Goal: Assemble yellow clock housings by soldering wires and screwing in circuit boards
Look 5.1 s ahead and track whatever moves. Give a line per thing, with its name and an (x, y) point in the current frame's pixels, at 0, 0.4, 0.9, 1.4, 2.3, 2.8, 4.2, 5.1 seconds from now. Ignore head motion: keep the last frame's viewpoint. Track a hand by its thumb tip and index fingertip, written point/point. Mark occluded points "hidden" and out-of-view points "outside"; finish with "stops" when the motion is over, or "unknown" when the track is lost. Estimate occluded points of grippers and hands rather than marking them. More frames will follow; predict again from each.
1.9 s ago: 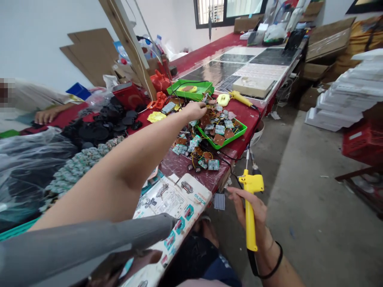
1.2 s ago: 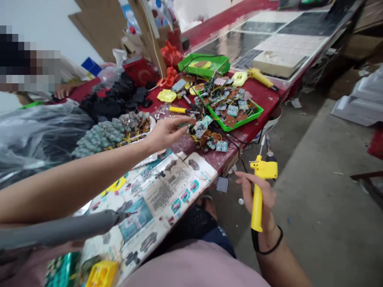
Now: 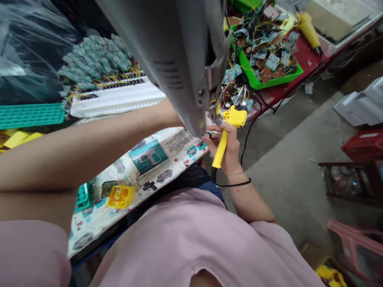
yellow soldering gun: (228, 131) (230, 129) (241, 119) (233, 97) (217, 100) (224, 104) (261, 129) (220, 199)
small round speaker: hidden hidden hidden (211, 101) (191, 108) (199, 103) hidden (175, 195)
left hand: (206, 114)/(204, 106) (197, 120)/(198, 120) (204, 96)/(202, 98) (209, 95)/(209, 97) (191, 102)/(196, 102) (200, 97)/(201, 96) (168, 121)/(165, 119) (177, 190)/(177, 198)
right hand: (204, 138)/(216, 127) (210, 133)/(215, 123) (220, 123)/(226, 115) (209, 108)/(217, 94) (199, 112)/(203, 98) (198, 117)/(206, 101) (229, 135)/(247, 125) (193, 201)/(202, 202)

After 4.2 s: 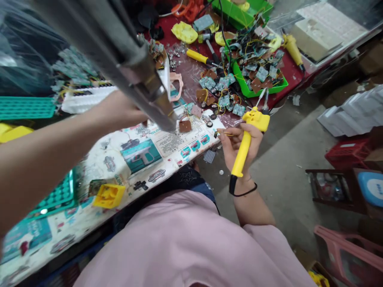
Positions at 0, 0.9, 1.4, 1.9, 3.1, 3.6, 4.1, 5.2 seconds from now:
yellow soldering gun: (250, 133) (211, 198) (247, 196) (207, 192) (109, 154) (108, 161) (144, 194) (132, 203)
small round speaker: hidden (174, 185) (95, 160) (122, 155) (116, 160) (121, 163) (121, 163) (119, 160)
left hand: (164, 122)/(161, 120) (169, 190)/(168, 198) (77, 165)/(86, 161) (107, 165)/(112, 162) (97, 171)/(109, 166) (104, 175)/(115, 176) (109, 176)/(114, 182) (107, 177)/(114, 182)
right hand: (221, 137)/(238, 129) (184, 201)/(193, 202) (242, 209)/(258, 163) (208, 192)/(197, 167) (106, 168)/(95, 160) (101, 181)/(95, 166) (148, 196)/(128, 180) (130, 205)/(124, 205)

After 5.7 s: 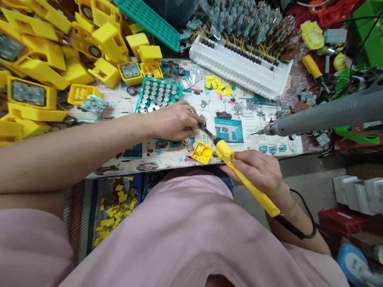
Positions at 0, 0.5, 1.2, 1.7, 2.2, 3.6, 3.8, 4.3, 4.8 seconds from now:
yellow soldering gun: (237, 168) (277, 172) (291, 183) (280, 190) (271, 172) (241, 163) (239, 163) (248, 162) (249, 163)
left hand: (194, 131)/(189, 137) (202, 109)/(203, 109) (202, 89)/(202, 90) (183, 91)/(192, 88) (186, 138)/(187, 139) (193, 125)/(191, 126) stops
right hand: (227, 169)/(234, 166) (264, 168)/(281, 161) (276, 179)/(298, 172) (268, 185)/(286, 179) (256, 177)/(273, 155) (226, 161)/(236, 160) (225, 163)/(234, 161) (232, 160)/(241, 159) (237, 160)/(245, 157)

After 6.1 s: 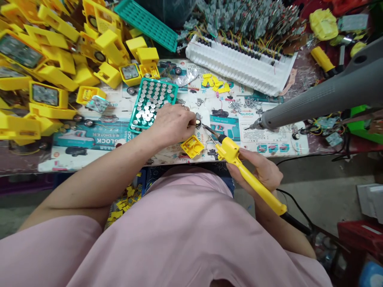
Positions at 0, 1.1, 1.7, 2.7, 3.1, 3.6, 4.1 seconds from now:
yellow soldering gun: (241, 165) (235, 166) (243, 166) (247, 167) (264, 181) (351, 174) (320, 110)
small circuit board with LED: hidden hidden (184, 134) (180, 134) (175, 132) (179, 131) (178, 132)
left hand: (191, 124)/(191, 126) (191, 124)/(191, 125) (185, 114)/(184, 113) (178, 136)/(174, 134) (179, 135)/(170, 131) (178, 134)/(168, 133) (176, 133)/(168, 134)
right hand: (228, 162)/(237, 151) (222, 163)/(231, 163) (225, 169)/(238, 148) (235, 163)/(244, 152) (263, 183)/(264, 172) (369, 174)/(376, 147) (335, 91)/(316, 89)

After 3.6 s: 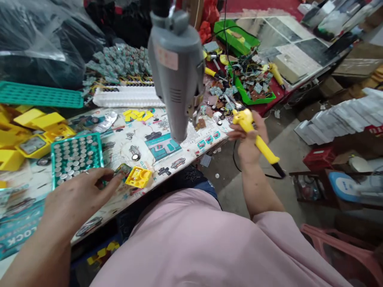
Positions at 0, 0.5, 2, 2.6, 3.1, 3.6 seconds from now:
yellow soldering gun: (253, 132) (219, 102) (218, 100) (215, 102) stops
left hand: (119, 175)/(112, 180) (117, 176)/(114, 180) (131, 149)/(128, 155) (133, 156)/(128, 159) (135, 159)/(131, 161) (133, 160)/(130, 161)
right hand: (250, 129)/(249, 111) (213, 89)/(209, 91) unknown

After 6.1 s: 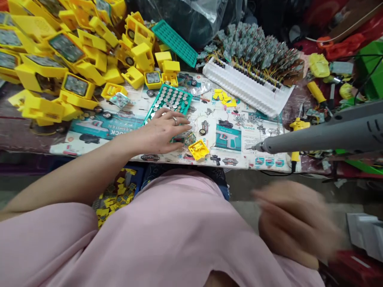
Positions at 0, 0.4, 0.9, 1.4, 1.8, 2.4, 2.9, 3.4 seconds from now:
small round speaker: (202, 132) (199, 131) (199, 134) (204, 147) (202, 147) stops
small circuit board with LED: (190, 139) (188, 139) (188, 139) hidden hidden hidden (186, 148) hidden
left hand: (183, 142)/(190, 130) (185, 144)/(192, 134) (185, 145)/(190, 137) (195, 155)/(209, 127) (201, 154)/(207, 128) (201, 155)/(209, 130) (179, 150)/(185, 129) (186, 136)/(193, 138)
right hand: (227, 181)/(217, 173) (203, 132)/(196, 128) (202, 134)/(200, 132) (205, 149)/(204, 146) (204, 146)/(201, 146) (204, 149)/(204, 153) (202, 157)/(202, 137) (198, 150)/(203, 132)

